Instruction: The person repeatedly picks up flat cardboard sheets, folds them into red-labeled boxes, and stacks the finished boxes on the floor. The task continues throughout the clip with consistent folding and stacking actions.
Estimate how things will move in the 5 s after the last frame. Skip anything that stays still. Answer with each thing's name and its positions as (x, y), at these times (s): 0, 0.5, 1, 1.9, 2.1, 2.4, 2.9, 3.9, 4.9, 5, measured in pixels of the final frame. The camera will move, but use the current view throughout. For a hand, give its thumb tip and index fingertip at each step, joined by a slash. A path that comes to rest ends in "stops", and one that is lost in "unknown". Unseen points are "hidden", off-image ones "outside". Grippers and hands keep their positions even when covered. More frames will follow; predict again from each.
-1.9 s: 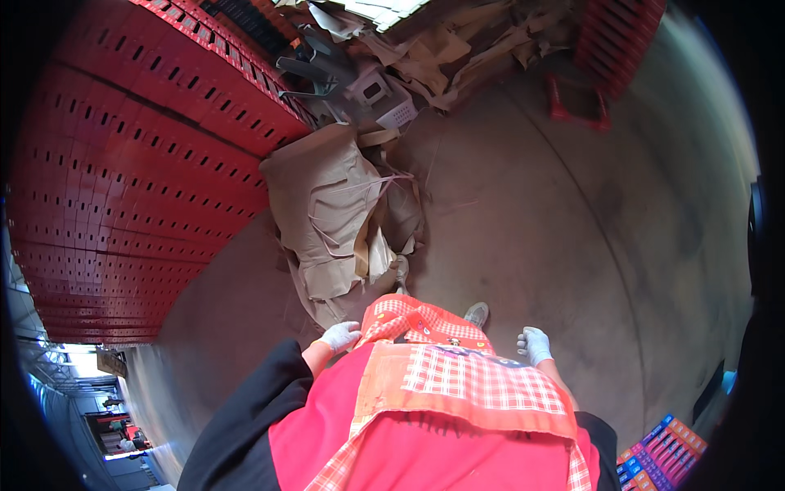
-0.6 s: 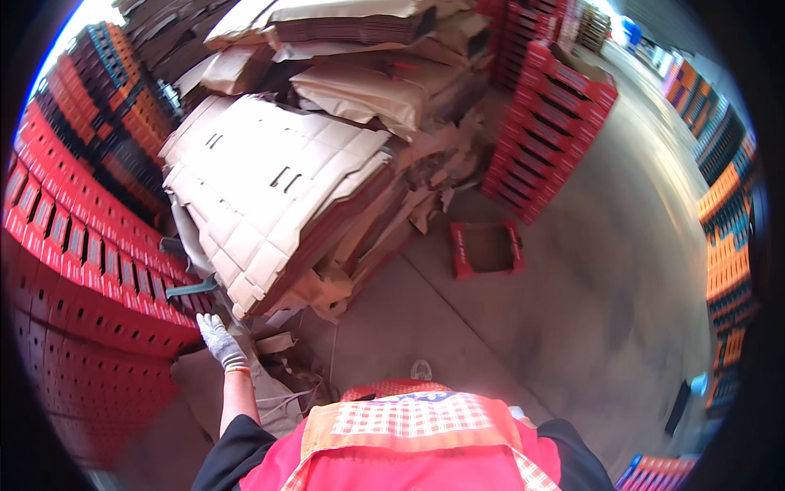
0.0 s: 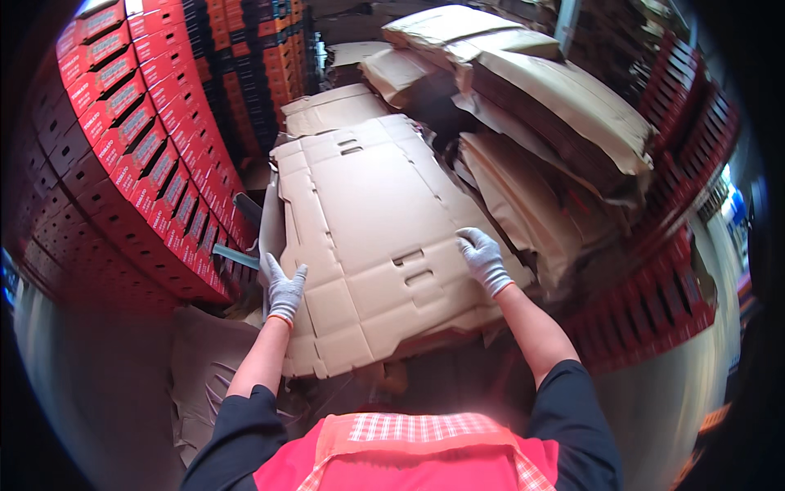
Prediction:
red tomato box folded from a cardboard sheet: (374, 239) (373, 232) (379, 238) (392, 239) (402, 257) (386, 230) (421, 171) (376, 220) (378, 205) (381, 227)
left hand: (304, 265)/(264, 249) (297, 249)/(287, 257) (357, 240)/(330, 229) (378, 322)/(361, 320) (413, 370)/(400, 363) (342, 279)/(318, 256) (382, 279)/(394, 274) (482, 217)/(435, 164) (391, 336)/(342, 245) (413, 303)/(394, 222)
right hand: (458, 238)/(459, 229) (452, 223)/(476, 211) (426, 259)/(433, 218) (494, 310)/(475, 285) (509, 333)/(496, 329) (451, 249)/(446, 215) (501, 153)/(468, 115) (484, 131)/(493, 138) (475, 173)/(466, 174) (453, 226)/(450, 234)

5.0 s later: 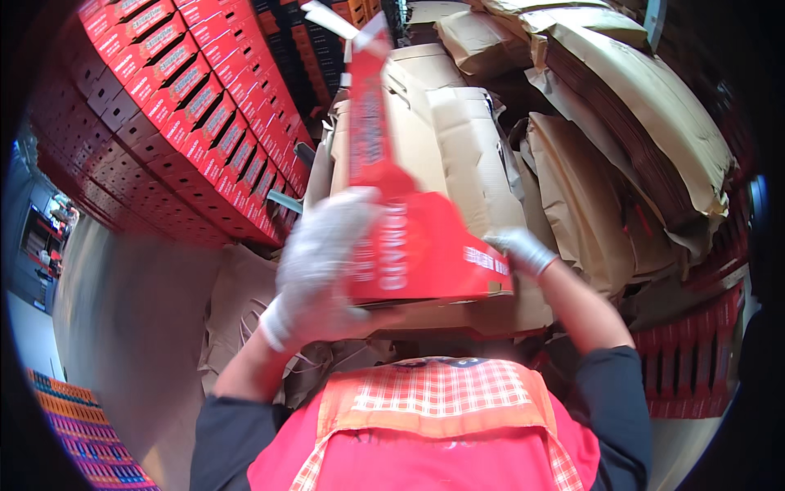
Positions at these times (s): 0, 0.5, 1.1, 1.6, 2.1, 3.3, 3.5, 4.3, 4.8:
red tomato box folded from a cardboard sheet: (417, 203) (454, 115) (458, 130) (442, 142) (433, 231) (453, 210) (467, 200) (401, 210) (386, 206)
left hand: (403, 303)/(387, 218) (557, 243)/(503, 122) (560, 257)/(503, 157) (512, 263)/(458, 183) (296, 239)/(297, 210) (364, 233)/(366, 217) (376, 241)/(381, 225) (531, 218)/(478, 148) (525, 231)/(477, 149)
right hand: (497, 217)/(492, 223) (516, 149)/(512, 119) (497, 163)/(497, 151) (399, 95)/(406, 96) (524, 204)/(514, 194) (521, 240)/(527, 211) (546, 210)/(537, 192) (518, 111)/(523, 90) (492, 121)/(505, 130)

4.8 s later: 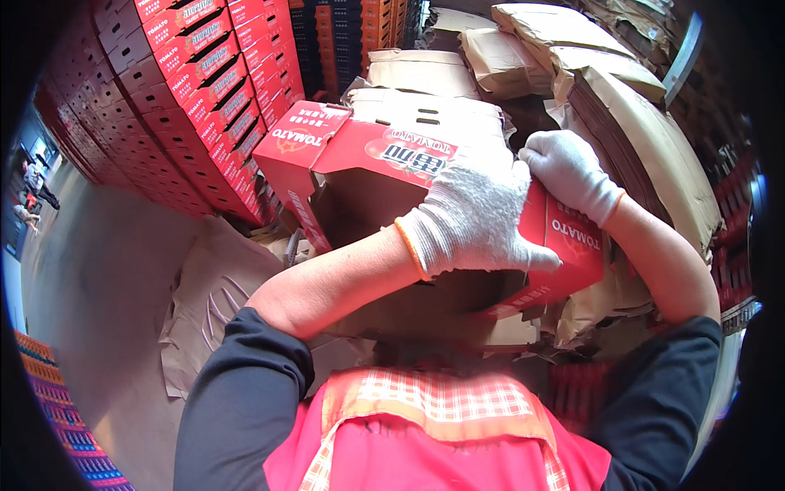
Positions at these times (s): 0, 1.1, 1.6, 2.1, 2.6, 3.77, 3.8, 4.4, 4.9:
red tomato box folded from a cardboard sheet: (411, 209) (529, 171) (524, 162) (422, 188) (551, 238) (511, 418) (510, 417) (503, 415) (500, 416)
left hand: (548, 258)/(515, 173) (580, 291)/(608, 212) (579, 305)/(547, 201) (360, 274)/(339, 233) (345, 246)/(343, 217) (480, 380)/(486, 377) (478, 380)/(483, 378) (440, 412)/(442, 413) (428, 425)/(430, 427)
right hand: (528, 149)/(535, 159) (628, 182)/(621, 165) (533, 197)/(540, 191) (443, 268)/(438, 205) (552, 344)/(573, 303) (473, 416)/(489, 422) (470, 417)/(486, 421) (459, 425)/(477, 424) (451, 423)/(466, 421)

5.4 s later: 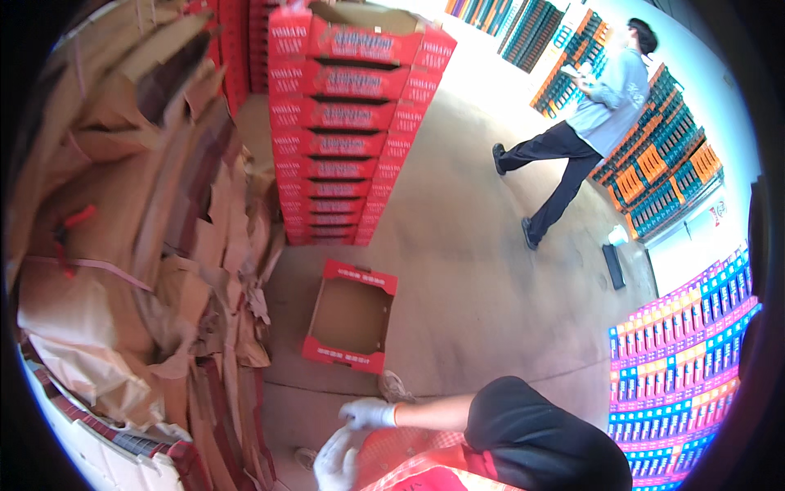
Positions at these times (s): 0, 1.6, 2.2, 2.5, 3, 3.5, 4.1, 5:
red tomato box folded from a cardboard sheet: (104, 454) (125, 448) (127, 474) (104, 465) (127, 489) (89, 443) hidden hidden
right hand: (348, 426)/(342, 420) (102, 425)/(81, 408) (78, 402)/(69, 407) unknown

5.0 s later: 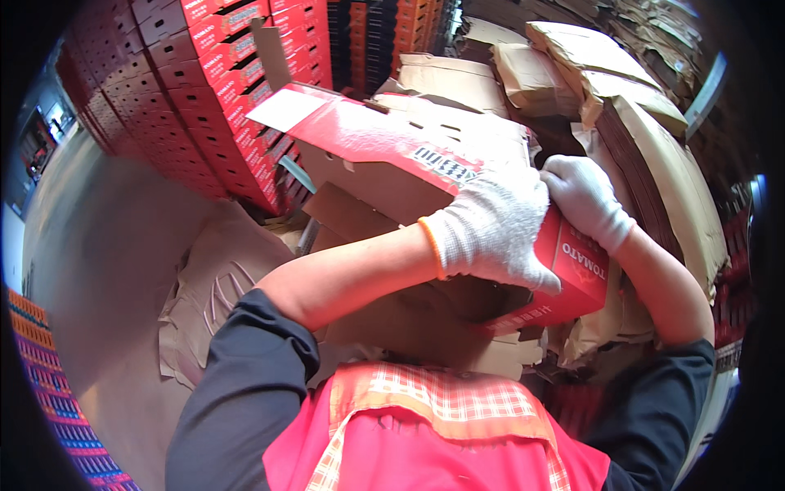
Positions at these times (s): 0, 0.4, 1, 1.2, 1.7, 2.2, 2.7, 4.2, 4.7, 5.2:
red tomato box folded from a cardboard sheet: (429, 215) (462, 231) (522, 182) (528, 168) (504, 162) (470, 172) (437, 249) (513, 214) (442, 207) (438, 220)
left hand: (549, 280)/(535, 193) (475, 234)/(486, 148) (539, 306)/(566, 222) (569, 300)/(581, 193) (557, 320)/(553, 241) (505, 322)/(478, 230) (323, 247)/(351, 216) (412, 272)/(423, 268) (524, 316)/(531, 237) (558, 256)/(538, 199)
right hand: (545, 174)/(551, 182) (515, 196)/(522, 126) (547, 229)/(540, 214) (585, 205)/(591, 171) (489, 214)/(486, 199) (447, 132)/(446, 125) (523, 285)/(513, 262) (594, 237)/(580, 193) (546, 156)/(554, 131) (590, 172)/(600, 186)

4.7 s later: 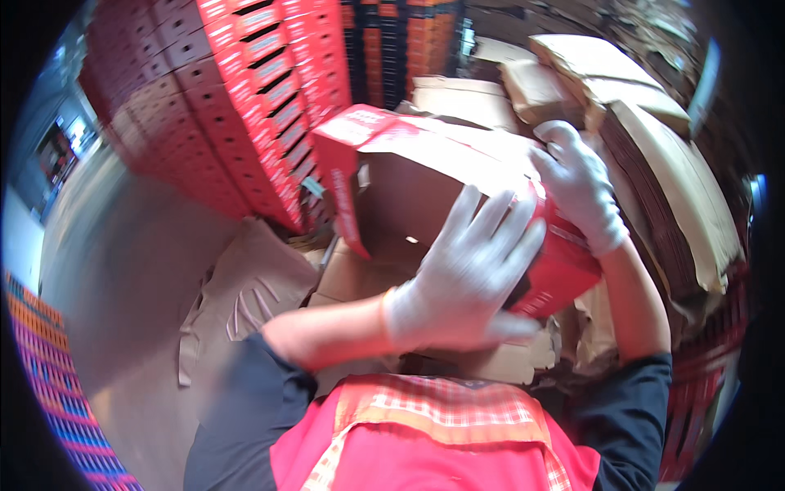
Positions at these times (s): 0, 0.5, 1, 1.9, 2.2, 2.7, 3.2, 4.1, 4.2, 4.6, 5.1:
red tomato box folded from a cardboard sheet: (448, 209) (448, 226) (436, 225) (487, 216) (522, 221) (504, 209) (429, 235) (570, 422) (558, 449) (529, 442) (522, 442)
left hand: (525, 303)/(525, 227) (558, 250)/(537, 200) (547, 270)/(534, 199) (472, 326)/(489, 247) (584, 327)/(594, 236) (568, 305)/(535, 222) (410, 321)/(380, 258) (436, 443)/(461, 448) (438, 445)/(459, 452) (456, 438)/(465, 440) (456, 436)/(469, 439)
right hand: (537, 157)/(544, 133) (587, 172)/(598, 185) (549, 179)/(561, 186) (536, 254)/(529, 255) (629, 206)/(620, 190) (538, 239)/(539, 232) (464, 256)/(451, 229) (478, 463)/(523, 455) (472, 471)/(516, 467) (481, 450)/(505, 450) (478, 448)/(502, 448)

